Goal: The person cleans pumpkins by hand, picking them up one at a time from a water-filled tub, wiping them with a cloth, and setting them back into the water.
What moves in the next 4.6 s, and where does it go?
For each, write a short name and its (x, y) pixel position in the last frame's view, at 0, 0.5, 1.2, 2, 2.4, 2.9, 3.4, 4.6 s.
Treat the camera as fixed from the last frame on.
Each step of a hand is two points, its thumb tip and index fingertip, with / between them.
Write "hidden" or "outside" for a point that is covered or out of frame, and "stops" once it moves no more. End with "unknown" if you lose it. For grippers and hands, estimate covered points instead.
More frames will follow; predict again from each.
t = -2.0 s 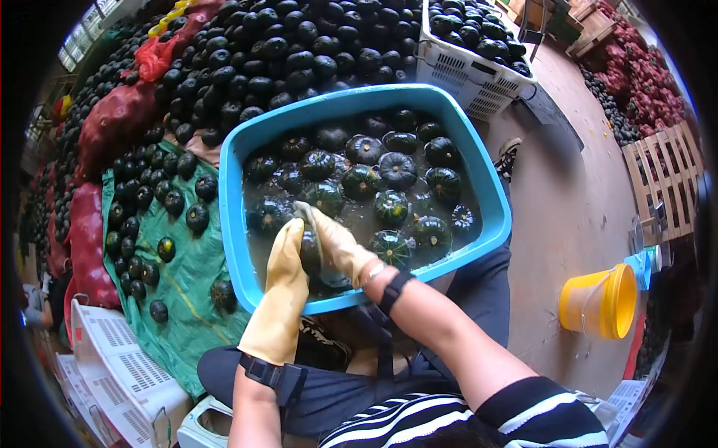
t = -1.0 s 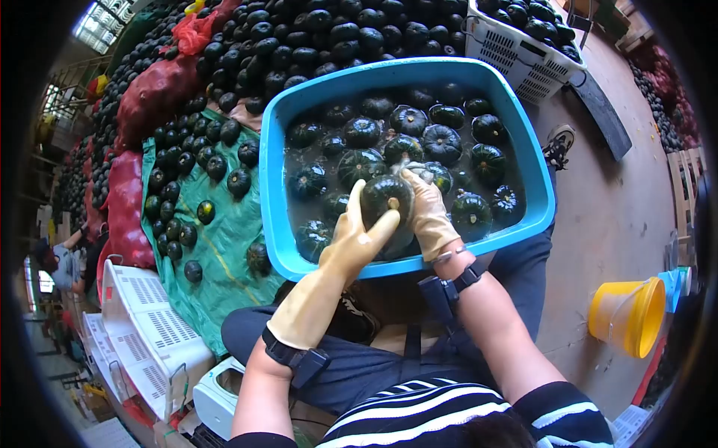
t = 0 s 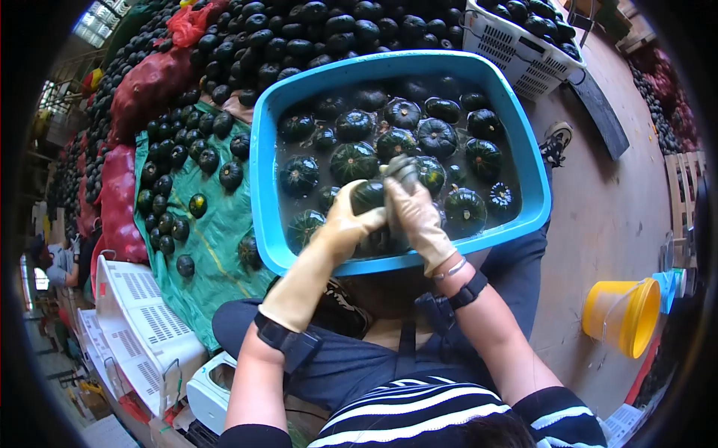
grey-green wiping cloth: (399, 185) (377, 220) (384, 209) (346, 190) (340, 185) (389, 199) (398, 186) (387, 208)
dark green pumpkin with tan stem: (371, 202) (145, 255) hidden hidden hidden hidden hidden hidden
dark green pumpkin: (330, 198) (330, 198) (341, 200) hidden hidden (369, 196) (385, 214) hidden
left hand: (389, 216)/(374, 185) (128, 264)/(137, 248) (363, 203)/(342, 188) (353, 181)/(369, 175) (340, 177)/(355, 173) (363, 184)/(358, 178) (369, 167)/(374, 174) (324, 238)/(322, 206)
right hand: (383, 183)/(381, 174) (372, 220)/(372, 209) (385, 198)/(386, 196) (343, 193)/(346, 169) (334, 193)/(341, 163) (393, 166)/(377, 172) (392, 176)/(372, 178) (384, 221)/(383, 205)

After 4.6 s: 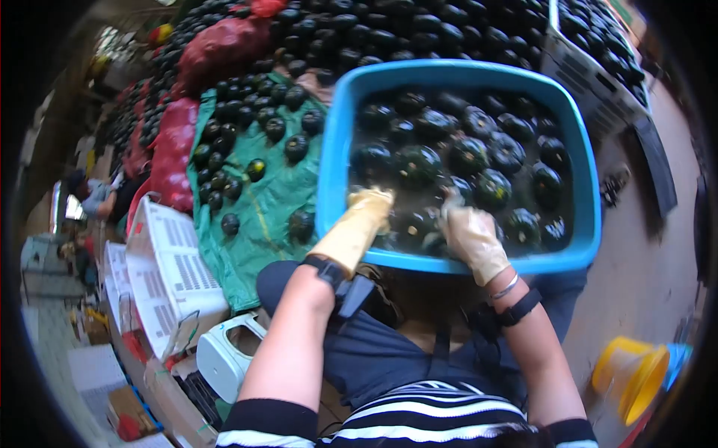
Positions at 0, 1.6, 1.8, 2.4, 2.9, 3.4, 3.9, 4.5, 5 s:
grey-green wiping cloth: (451, 213) (431, 199) (469, 187) (492, 189) (461, 202) (471, 171) (482, 182) (494, 195) (455, 199)
dark green pumpkin: hidden (375, 185) (373, 196) (414, 201) (443, 192) (452, 187) (455, 225) (483, 211) (326, 169)
left hand: (382, 228)/(386, 197) (363, 213)/(355, 172) (364, 176)/(371, 172) (403, 173)/(415, 172) (453, 206)/(435, 160) (478, 212)/(444, 155) (463, 202)/(463, 182) (494, 189)/(490, 180) (294, 171)/(341, 152)
right hand: (446, 225)/(448, 209) (450, 207)/(437, 195) (495, 157)/(466, 156) (500, 163)/(492, 164) (458, 166)/(439, 166) (477, 173)/(458, 163) (466, 201)/(457, 180) (505, 182)/(489, 174) (451, 219)/(453, 221)

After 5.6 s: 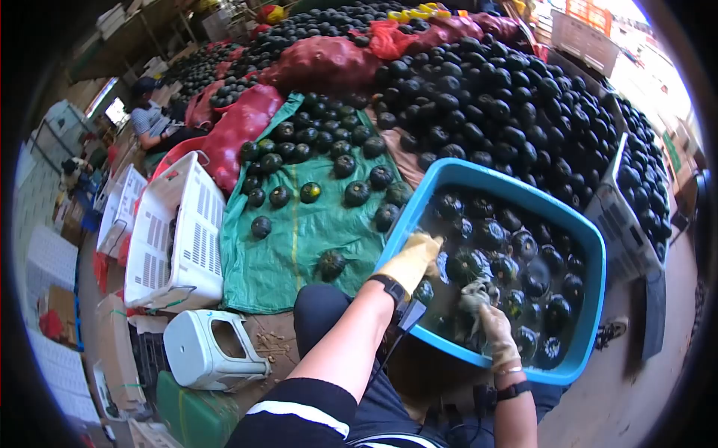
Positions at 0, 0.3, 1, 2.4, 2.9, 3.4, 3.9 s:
grey-green wiping cloth: (477, 300) (476, 293) (506, 294) (479, 303) (501, 305) (491, 324) hidden
dark green pumpkin: (432, 260) (469, 272) (492, 300) hidden hidden hidden hidden
dark green pumpkin: hidden hidden hidden hidden (461, 274) (504, 293) (503, 305)
left hand: (434, 273)/(437, 243) (478, 286)/(477, 261) (497, 325)/(490, 270) (473, 270)/(478, 240) (471, 294)/(470, 269) (505, 320)/(505, 274) (506, 333)/(510, 266)
right hand: (482, 305)/(475, 306) (492, 284)/(489, 270) (514, 301)/(509, 284) (497, 295)/(484, 291) (533, 299)/(516, 284) (513, 289)/(496, 283) (513, 307)/(505, 293)

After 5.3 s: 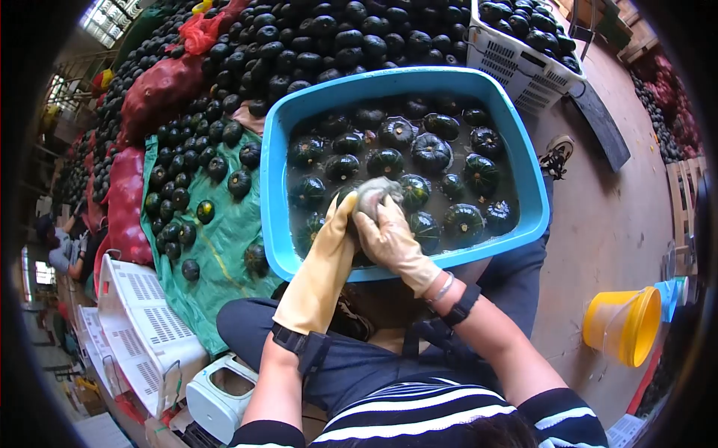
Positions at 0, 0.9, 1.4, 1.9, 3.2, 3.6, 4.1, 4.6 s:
grey-green wiping cloth: (378, 196) (392, 218) (378, 193) hidden (345, 185) (350, 194) (389, 203) (399, 210)
glossy green striped pumpkin: (342, 168) (340, 165) (360, 186) (382, 211) hidden (346, 210) (358, 223) (325, 210)
left hand: (350, 198)/(366, 185) (366, 173)/(333, 150) (363, 185)/(376, 185) (392, 239)/(355, 180) (330, 192)/(353, 193) (342, 183)/(364, 180) (342, 189)/(376, 189) (290, 172)/(328, 174)
right hand: (365, 211)/(372, 189) (403, 191)/(386, 201) (381, 163)/(363, 162) (385, 216)/(368, 213) (343, 183)/(340, 185) (352, 179)/(345, 173) (392, 171)/(382, 167) (418, 172)/(416, 183)

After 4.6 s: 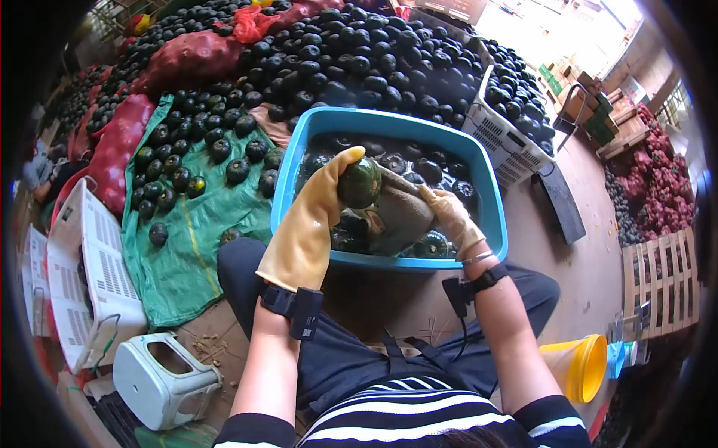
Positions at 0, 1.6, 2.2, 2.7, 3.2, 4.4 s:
grey-green wiping cloth: (398, 213) (446, 211) (435, 218) (426, 215) (431, 225) (422, 220)
glossy green striped pumpkin: (359, 184) (424, 190) (422, 204) (399, 215) (413, 215) hidden
left hand: (351, 144)/(374, 157) (437, 199)/(432, 173) (442, 216)/(423, 178) (392, 181)/(399, 195) (415, 163)/(419, 190) (411, 221)/(419, 191)
right hand: (422, 186)/(414, 197) (441, 189)/(429, 184) (417, 194)/(416, 192) (412, 200)/(412, 194) (401, 226)/(421, 196) (410, 204)/(411, 199)

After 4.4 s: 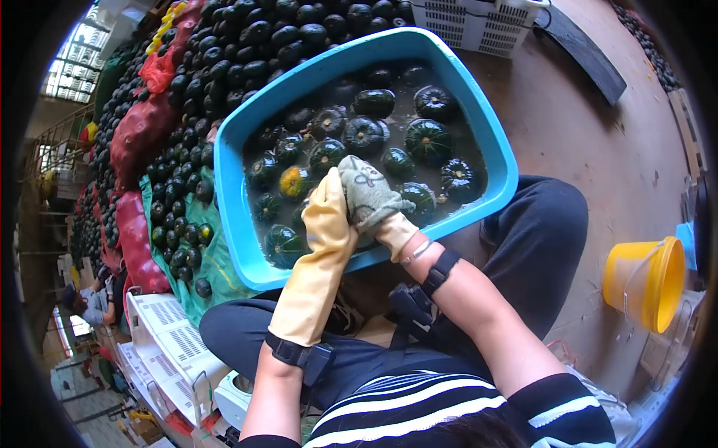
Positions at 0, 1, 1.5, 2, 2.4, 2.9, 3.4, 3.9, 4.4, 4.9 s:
grey-green wiping cloth: (368, 194) (368, 190) (379, 194) (376, 186) (369, 190) (338, 213) (343, 213) (364, 199) (386, 198) (371, 200)
glossy green striped pumpkin: hidden (333, 186) (342, 189) (353, 195) (334, 214) (129, 379) hidden hidden hidden hidden
green pumpkin with orange patch: (295, 183) (295, 183) (295, 183) (295, 183) (295, 183) (295, 183) (300, 200) (297, 197) (342, 202) (343, 202)
left hand: (350, 206)/(335, 169) (350, 200)/(333, 165) (312, 172)/(331, 166) (346, 186)/(333, 170) (284, 204)/(314, 194) (123, 316)/(130, 299) (323, 224)/(316, 208) (290, 182)/(314, 178) (333, 225)/(319, 184) (313, 190)/(316, 178)
right hand: (340, 184)/(340, 175) (351, 174)/(358, 175) (343, 192)/(348, 167) (347, 177)/(343, 169) (343, 192)/(335, 175) (330, 216)/(318, 204) (337, 232)/(318, 205) (327, 206)/(329, 192) (339, 206)/(336, 179) (331, 217)/(329, 175)

